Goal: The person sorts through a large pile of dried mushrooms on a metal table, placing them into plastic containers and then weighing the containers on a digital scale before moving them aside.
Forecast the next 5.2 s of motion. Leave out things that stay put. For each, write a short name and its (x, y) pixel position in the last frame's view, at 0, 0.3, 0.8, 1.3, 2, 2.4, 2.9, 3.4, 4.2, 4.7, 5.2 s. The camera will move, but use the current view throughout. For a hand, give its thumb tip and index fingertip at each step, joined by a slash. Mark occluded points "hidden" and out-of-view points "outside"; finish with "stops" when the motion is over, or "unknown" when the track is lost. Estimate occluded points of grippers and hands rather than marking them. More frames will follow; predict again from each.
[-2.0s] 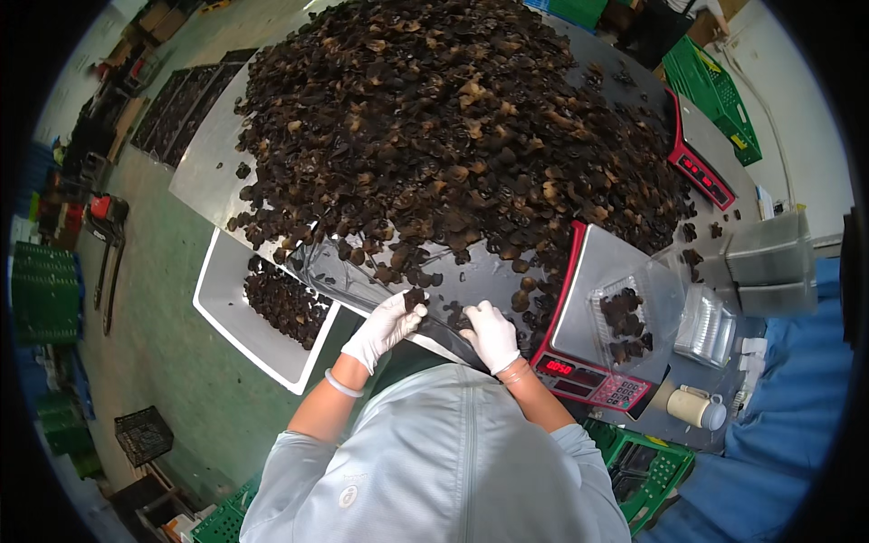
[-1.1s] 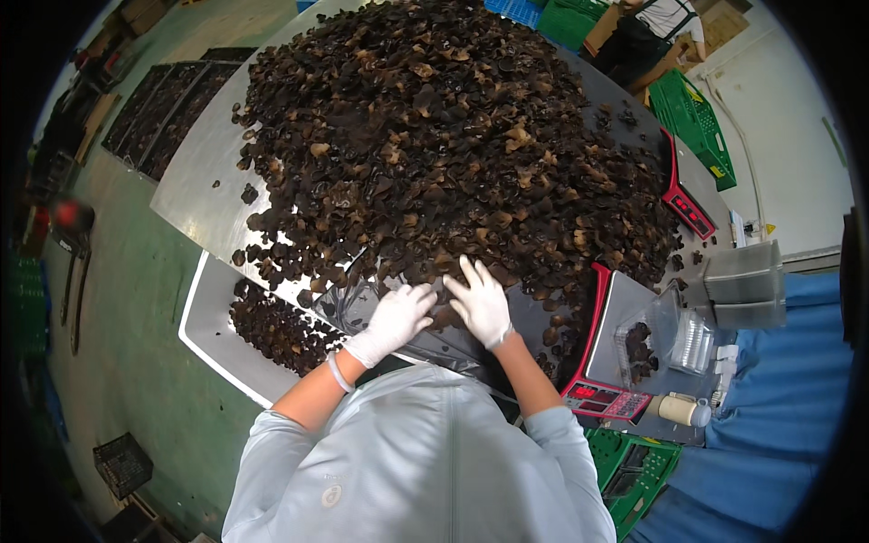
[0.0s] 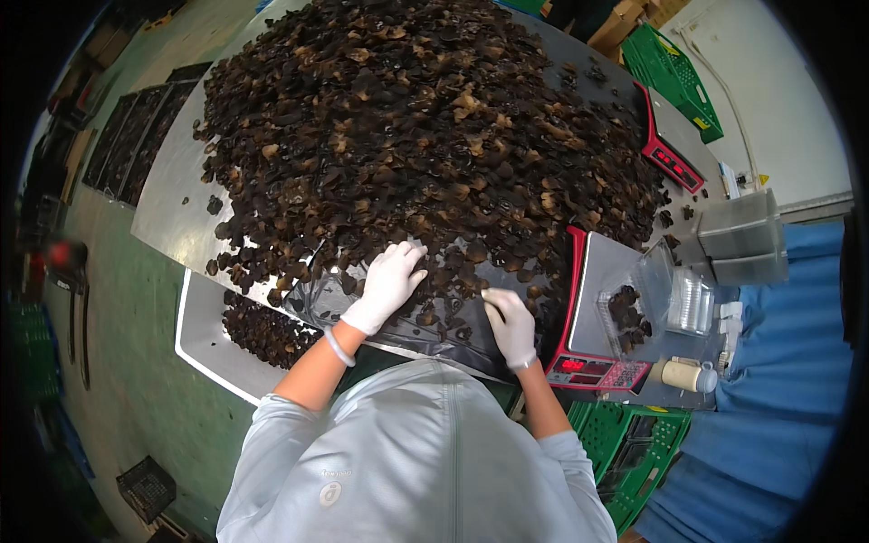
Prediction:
handful of dried mushrooms: hidden hidden hidden (439, 296) (447, 309) (432, 295) (479, 311) (576, 325) (647, 325) hidden hidden
handful of dried mushrooms: hidden hidden hidden (390, 296) (397, 305) (391, 306) (407, 293) (533, 311) (634, 277) (464, 233) hidden
left hand: (424, 272)/(423, 253) (426, 274)/(426, 258) (331, 260)/(329, 254) (387, 319)/(378, 288) (408, 329)/(411, 306) (394, 319)/(405, 307) (406, 278)/(417, 273) (543, 290)/(549, 282) (639, 275)/(636, 268) (463, 236)/(458, 226) (329, 296)/(329, 291)
right hand: (487, 306)/(486, 295) (451, 274)/(450, 258) (470, 271)/(468, 249) (467, 299)/(453, 282) (435, 325)/(439, 302) (420, 307)/(418, 275) (489, 298)/(482, 286) (594, 316)/(580, 297) (694, 336)/(660, 300) (664, 328)/(662, 320) (571, 284)/(567, 270)

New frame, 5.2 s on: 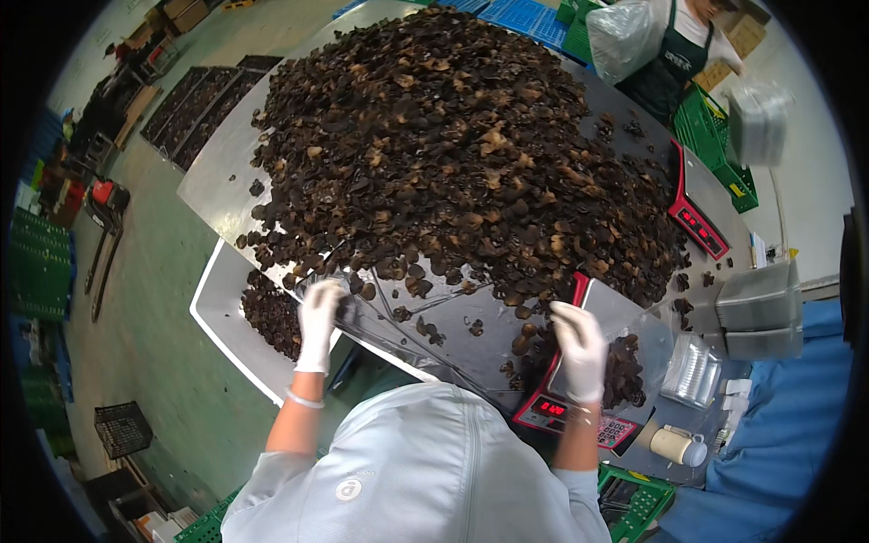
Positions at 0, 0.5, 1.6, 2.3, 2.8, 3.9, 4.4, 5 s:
handful of dried mushrooms: hidden hidden (439, 323) (453, 302) (428, 282) (434, 307) (508, 313) (607, 343)
handful of dried mushrooms: hidden hidden hidden hidden (455, 317) (492, 332) (577, 359) (629, 381)
left hand: (336, 290)/(338, 286) (410, 291)/(410, 281) (426, 327)/(441, 318) (439, 260)/(465, 272) (404, 253)/(429, 254) (423, 275)/(447, 281) (511, 279)/(535, 291) (625, 344)/(628, 340)
right hand: (560, 323)/(559, 309) (434, 298)/(430, 286) (465, 331)/(463, 308) (468, 303)/(477, 275) (469, 270)/(470, 252) (528, 326)/(505, 299) (624, 366)/(601, 328) (677, 417)/(665, 375)

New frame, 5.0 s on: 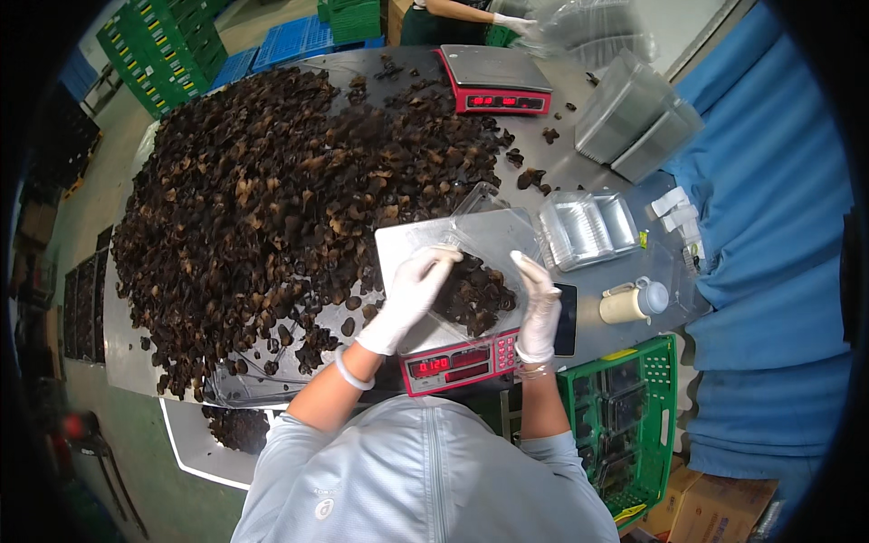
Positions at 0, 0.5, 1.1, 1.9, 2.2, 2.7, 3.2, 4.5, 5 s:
clear plastic clamshell container: (475, 288) (475, 288) (475, 288) (460, 290) (455, 301) (441, 350) (487, 346) (622, 492) hidden
left hand: (446, 265)/(452, 258) (275, 306)/(277, 297) (380, 337)/(368, 320) (396, 273)/(407, 269) (399, 316)/(398, 312) (381, 328)/(384, 320) (457, 366)/(465, 356) (424, 333)/(425, 327) (425, 348)/(429, 341)
right hand: (557, 294)/(519, 261) (588, 306)/(576, 293) (555, 281)/(554, 264) (492, 337)/(509, 326) (492, 344)/(484, 348) (480, 358)/(485, 335) (494, 381)/(507, 342) (615, 483)/(623, 489) (646, 387)/(651, 381)

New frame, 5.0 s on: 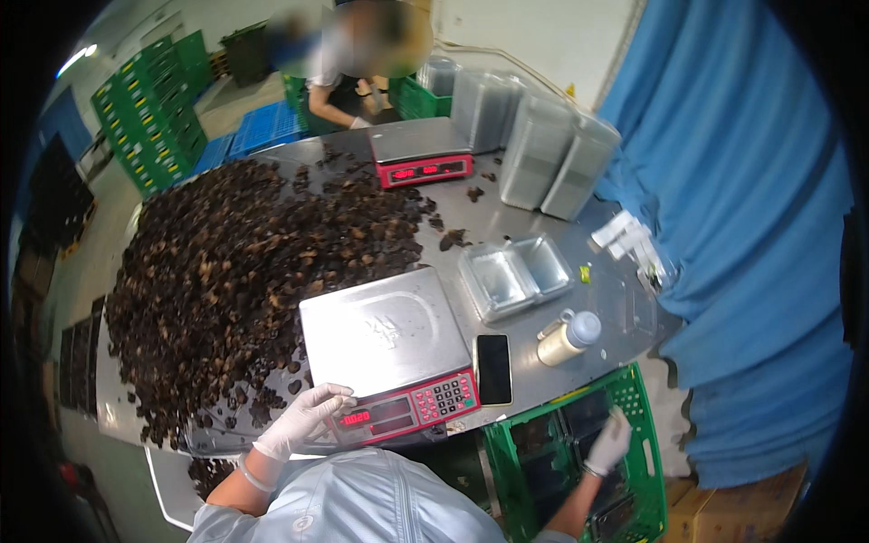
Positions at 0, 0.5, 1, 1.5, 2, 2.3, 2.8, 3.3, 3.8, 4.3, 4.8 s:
clear plastic clamshell container: (497, 282) (495, 280) (413, 323) (376, 338) stops
small bunch of dried mushrooms: hidden hidden hidden (273, 408) (246, 407) (244, 415) (242, 408) (213, 438) (240, 402) (409, 341) hidden
left hand: (338, 399)/(347, 395) (274, 444)/(282, 435) (242, 437)/(245, 430) (275, 415)/(269, 409) (244, 407)/(246, 399) (240, 403)/(251, 400) (241, 408)/(246, 401) (212, 438)/(215, 423) (231, 406)/(233, 389) (218, 411)/(212, 400) (156, 428)/(146, 428)
right hand: (609, 422)/(615, 414) (502, 292)/(512, 295) (441, 361)/(450, 355) (289, 412)/(276, 393) (297, 392)/(294, 387) (285, 391)/(280, 387) (243, 390)/(243, 385) (283, 419)/(281, 409) (250, 381)/(249, 378) (400, 307)/(395, 303) (210, 326)/(216, 310)

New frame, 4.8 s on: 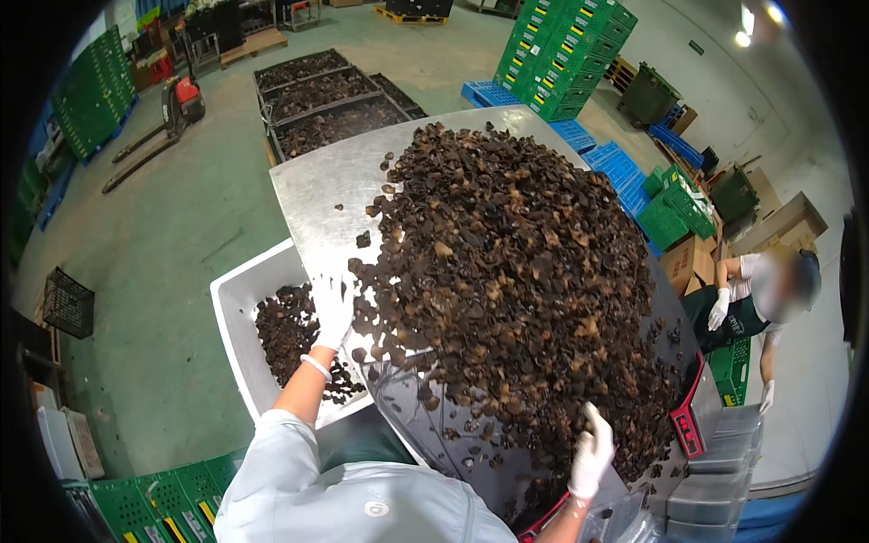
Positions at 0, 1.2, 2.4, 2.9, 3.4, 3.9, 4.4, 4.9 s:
left hand: (352, 290)/(340, 272) (554, 323)/(551, 310) (418, 254)/(415, 240) (510, 329)/(508, 317) (602, 388)/(600, 360) (480, 426)/(478, 422) (429, 398)/(450, 383) (422, 403)/(448, 362)
right hand: (588, 428)/(593, 409) (559, 306)/(563, 308) (419, 242)/(422, 230) (508, 333)/(515, 330) (601, 370)/(603, 362) (454, 352)/(452, 332) (524, 377)/(529, 368) (535, 464)/(582, 457)

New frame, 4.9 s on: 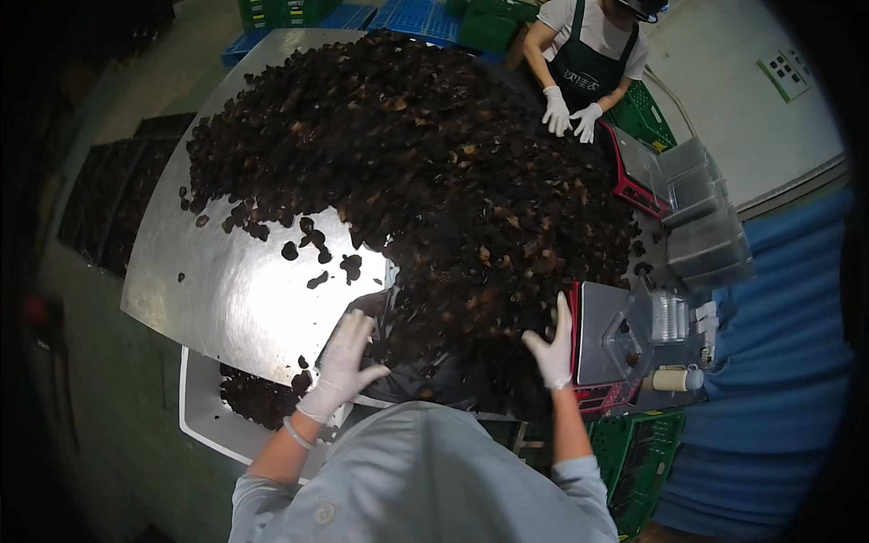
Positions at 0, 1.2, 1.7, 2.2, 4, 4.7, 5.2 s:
handful of dried mushrooms: hidden hidden hidden hidden (425, 368) (488, 354) (614, 336)
handful of dried mushrooms: hidden hidden hidden hidden (487, 350) (549, 366) (635, 351)
left hand: (382, 369)/(368, 319) (408, 282)/(401, 249) (435, 369)/(439, 350) (443, 335)/(440, 312) (422, 376)/(421, 365) (486, 344)/(496, 335) (615, 332)/(621, 325)
right hand: (522, 335)/(559, 295) (444, 292)/(458, 277) (483, 386)/(479, 361) (479, 340)/(483, 316) (490, 364)/(490, 349) (553, 366)/(550, 350) (647, 357)/(652, 340)

